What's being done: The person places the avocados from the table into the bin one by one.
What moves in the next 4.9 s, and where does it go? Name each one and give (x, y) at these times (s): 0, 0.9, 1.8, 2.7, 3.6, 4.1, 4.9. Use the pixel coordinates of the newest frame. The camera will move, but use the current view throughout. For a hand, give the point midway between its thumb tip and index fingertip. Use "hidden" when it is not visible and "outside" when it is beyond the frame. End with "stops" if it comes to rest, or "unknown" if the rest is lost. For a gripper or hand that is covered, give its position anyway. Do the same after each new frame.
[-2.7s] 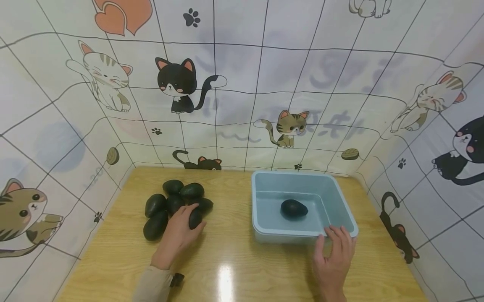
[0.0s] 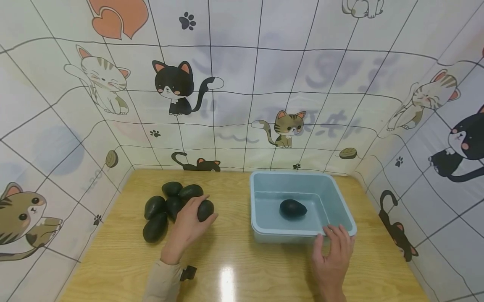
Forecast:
dark green avocado: (204, 211) (209, 208) (215, 203) (227, 198) (237, 192) (247, 193) (256, 195)
left hand: (216, 205) (221, 203) (227, 197) (240, 193) (250, 187) (259, 187) (268, 191)

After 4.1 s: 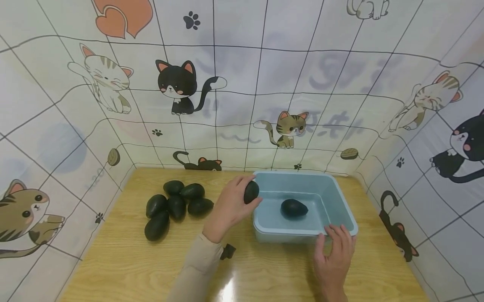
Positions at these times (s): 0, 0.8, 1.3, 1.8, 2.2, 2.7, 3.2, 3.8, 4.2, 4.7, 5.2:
dark green avocado: (250, 192) (259, 195) (264, 198) (268, 202) (271, 203) (305, 214) stops
left hand: (261, 187) (270, 191) (276, 195) (281, 198) (283, 200) (283, 199) (277, 199) (270, 198) (265, 197) (262, 198) (259, 198)

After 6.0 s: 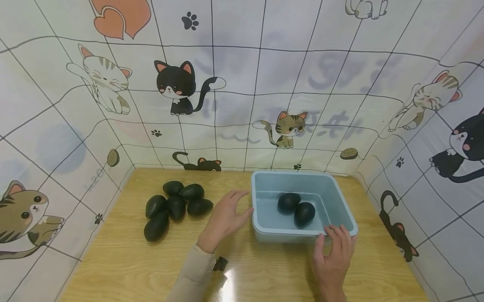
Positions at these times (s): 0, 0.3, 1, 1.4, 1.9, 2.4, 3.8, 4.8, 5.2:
left hand: (254, 200) (251, 200) (245, 201) (241, 202) (237, 204) (234, 204) (218, 202) (209, 202) (207, 204)

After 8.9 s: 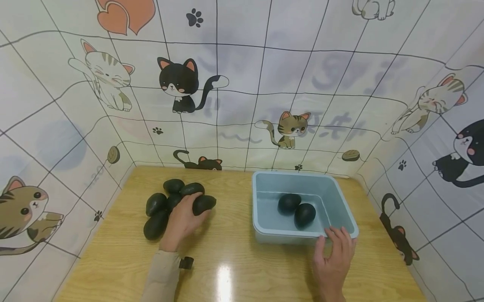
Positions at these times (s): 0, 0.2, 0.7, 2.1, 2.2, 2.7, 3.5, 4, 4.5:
dark green avocado: (203, 204) (203, 203) (203, 202) (206, 194) (206, 193) (209, 192) (224, 193) (228, 194) (230, 193)
left hand: (208, 202) (208, 201) (208, 200) (212, 191) (212, 191) (215, 190) (230, 192) (234, 192) (236, 191)

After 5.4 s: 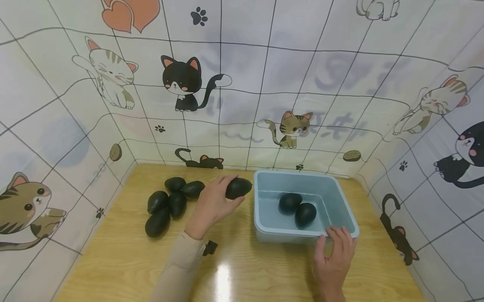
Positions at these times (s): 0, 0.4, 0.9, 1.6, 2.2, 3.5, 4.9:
dark green avocado: (237, 188) (240, 185) (244, 185) (257, 188) (266, 192) (309, 227) (309, 227)
left hand: (244, 187) (246, 184) (251, 183) (263, 187) (272, 190) (269, 190) (254, 192)

